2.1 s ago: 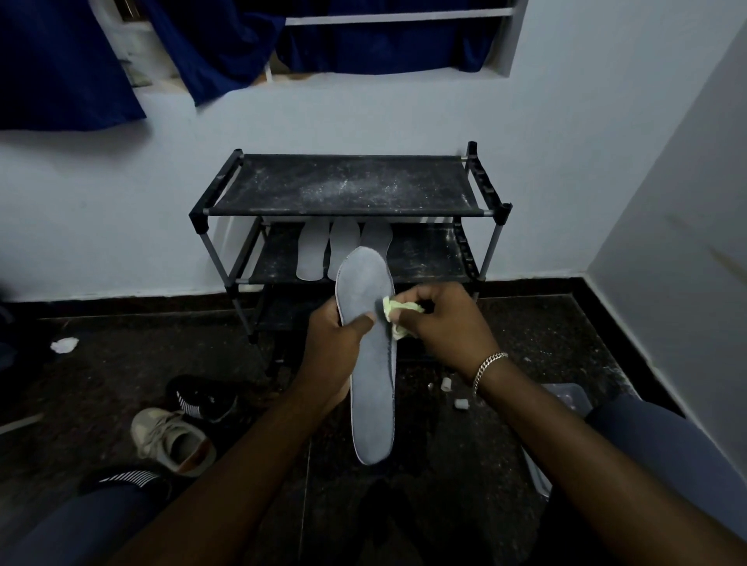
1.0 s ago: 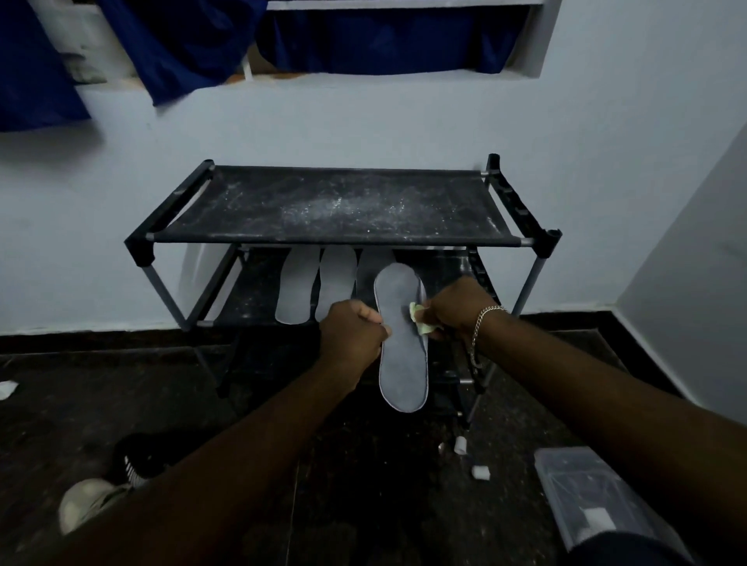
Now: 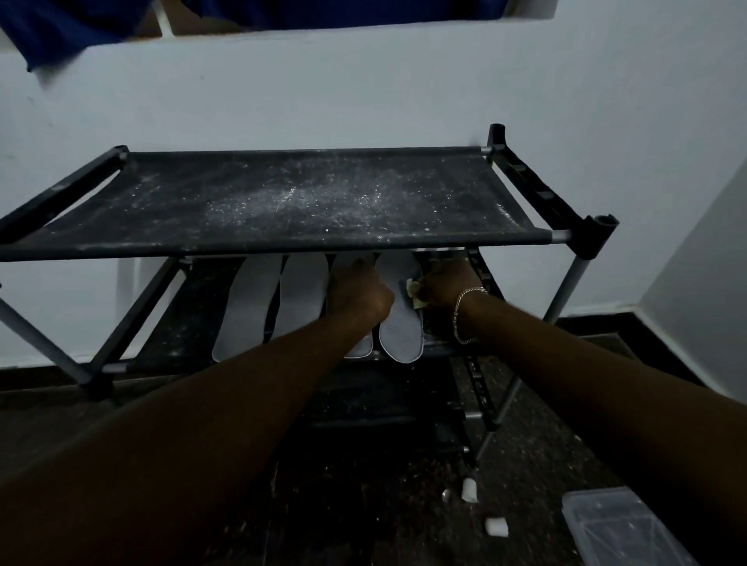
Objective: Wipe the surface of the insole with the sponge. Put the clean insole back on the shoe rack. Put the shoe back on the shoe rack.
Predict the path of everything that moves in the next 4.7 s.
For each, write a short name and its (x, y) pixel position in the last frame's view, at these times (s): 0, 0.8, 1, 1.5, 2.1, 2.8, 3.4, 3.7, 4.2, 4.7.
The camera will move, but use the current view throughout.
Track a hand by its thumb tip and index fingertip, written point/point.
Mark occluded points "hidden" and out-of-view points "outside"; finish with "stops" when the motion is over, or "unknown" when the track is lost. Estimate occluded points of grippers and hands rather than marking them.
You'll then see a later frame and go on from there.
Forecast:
yellow-green sponge: (414, 293) (428, 343) (459, 392) (574, 536) outside outside outside outside hidden hidden
left hand: (385, 302)/(379, 296) (411, 334)/(414, 330) (435, 381)/(445, 377) (559, 530)/(569, 526) outside outside/(582, 560) (383, 553)/(369, 517) outside/(261, 542) outside outside
right hand: (424, 283)/(430, 278) (429, 345)/(429, 333) (460, 393)/(462, 385) (587, 547)/(582, 539) outside outside (401, 551)/(410, 504) outside/(298, 526) outside outside

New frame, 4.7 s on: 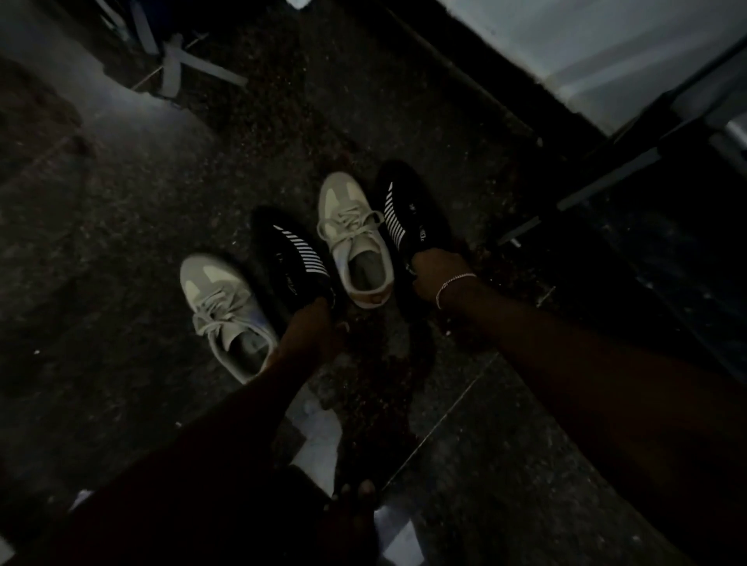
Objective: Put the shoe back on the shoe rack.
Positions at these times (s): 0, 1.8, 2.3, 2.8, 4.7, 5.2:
black shoe with white stripes: (294, 259) (504, 309) (490, 329) (484, 327) (736, 393) hidden
black shoe with white stripes: (409, 216) hidden hidden (423, 323) (482, 328) outside
left hand: (347, 328)/(327, 307) (515, 375)/(509, 364) (511, 398)/(506, 390) (454, 399)/(437, 385) outside unknown

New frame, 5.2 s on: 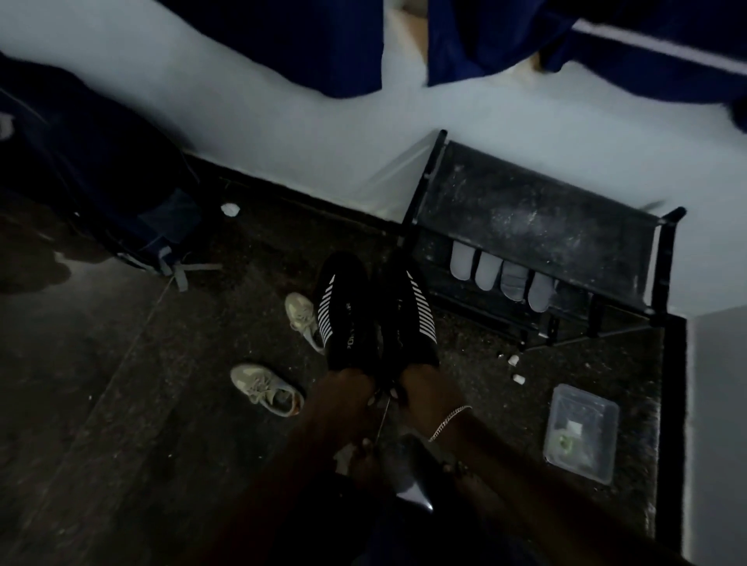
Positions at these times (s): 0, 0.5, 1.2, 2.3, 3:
black shoe with white stripes: (409, 313) (507, 241) (530, 192) stops
black shoe with white stripes: (388, 295) (444, 226) (484, 174) stops
right hand: (395, 385)/(404, 376) (478, 308)/(483, 308) (503, 231)/(503, 236) (482, 226)/(505, 193) (334, 314)/(330, 276)

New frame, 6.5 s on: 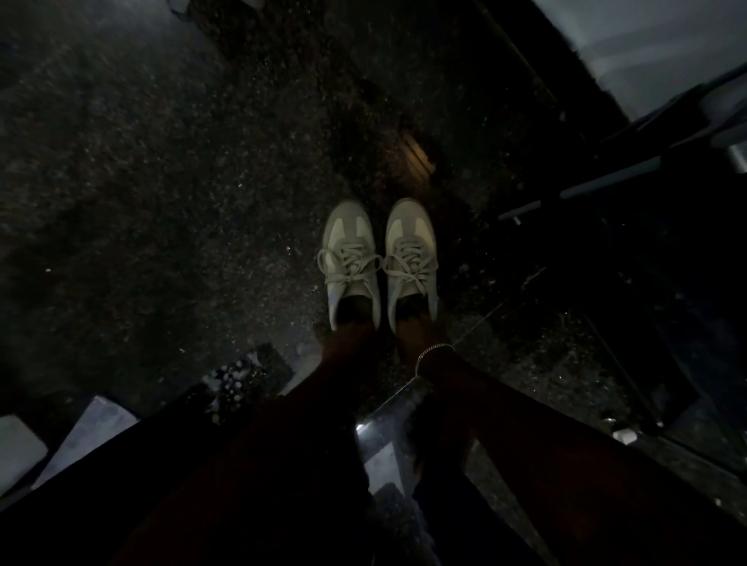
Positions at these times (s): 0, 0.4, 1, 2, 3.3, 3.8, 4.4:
beige sneaker: hidden hidden (415, 267) (556, 172) hidden hidden hidden
beige sneaker: hidden hidden (353, 269) (352, 155) hidden hidden outside

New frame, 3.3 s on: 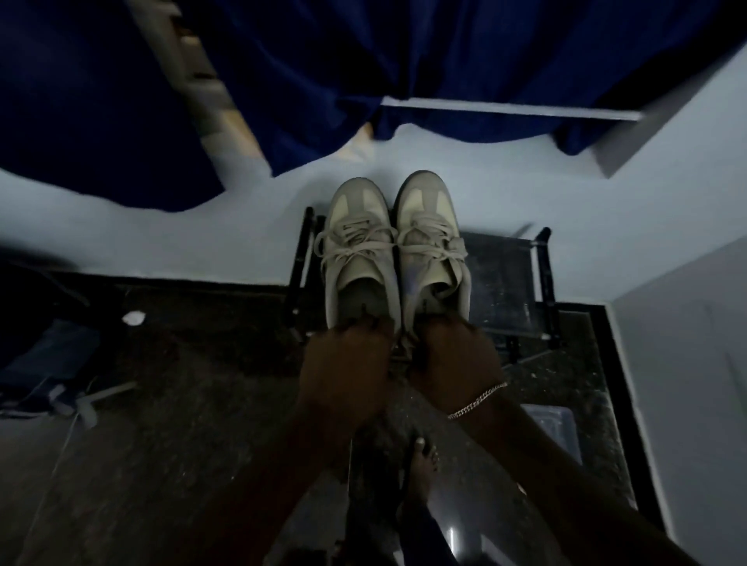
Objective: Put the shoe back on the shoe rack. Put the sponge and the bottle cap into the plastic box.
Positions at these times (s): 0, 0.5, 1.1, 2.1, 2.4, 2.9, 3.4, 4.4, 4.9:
beige sneaker: (431, 251) (528, 243) (516, 257) (509, 265) (507, 272) (507, 272) hidden hidden hidden
beige sneaker: (360, 254) (472, 237) (464, 257) (459, 262) (456, 266) (456, 266) hidden hidden hidden
white bottle cap: (463, 392) (463, 392) (463, 392) (463, 392) (463, 392) (463, 392) (463, 392) (470, 394) (504, 404)
white bottle cap: (473, 410) (473, 410) (473, 410) (473, 410) (473, 410) (473, 410) (473, 410) (473, 407) (518, 415)
left hand: (387, 371)/(381, 346) (498, 313)/(499, 290) (493, 318)/(489, 296) (472, 339)/(474, 298) (503, 350)/(498, 309) (494, 434)/(493, 395) (480, 421)/(476, 398) (473, 401)/(472, 392) (506, 409)/(508, 404)
right hand: (405, 358)/(427, 357) (509, 324)/(526, 317) (507, 303)/(509, 313) (501, 331)/(505, 303) (508, 359)/(529, 318) (518, 438)/(538, 406) (489, 431)/(494, 419) (471, 413)/(473, 403) (517, 417)/(521, 417)

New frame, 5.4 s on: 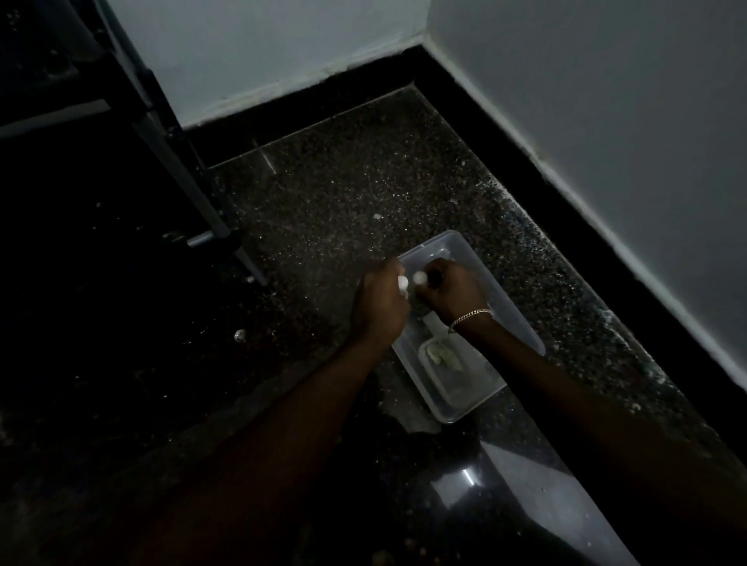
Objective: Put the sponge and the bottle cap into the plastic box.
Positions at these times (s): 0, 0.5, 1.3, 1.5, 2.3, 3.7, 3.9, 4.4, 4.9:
small shiny metal piece: (239, 336) (239, 336) (239, 336) (239, 336) (235, 340) (422, 294) (430, 297) stops
left hand: (402, 291)/(403, 280) (409, 296)/(411, 282) (354, 319)/(346, 287) (301, 328)/(290, 296) (231, 342)/(238, 335) (420, 299)/(416, 302) (421, 301)/(420, 304) (418, 301)/(411, 301) (413, 286)/(415, 302)
right hand: (419, 284)/(424, 280) (415, 281)/(420, 284) (368, 293)/(371, 269) (317, 308)/(320, 282) (248, 333)/(252, 335) (428, 300)/(433, 302) (437, 301)/(441, 306) (426, 306)/(434, 309) (439, 293)/(443, 301)

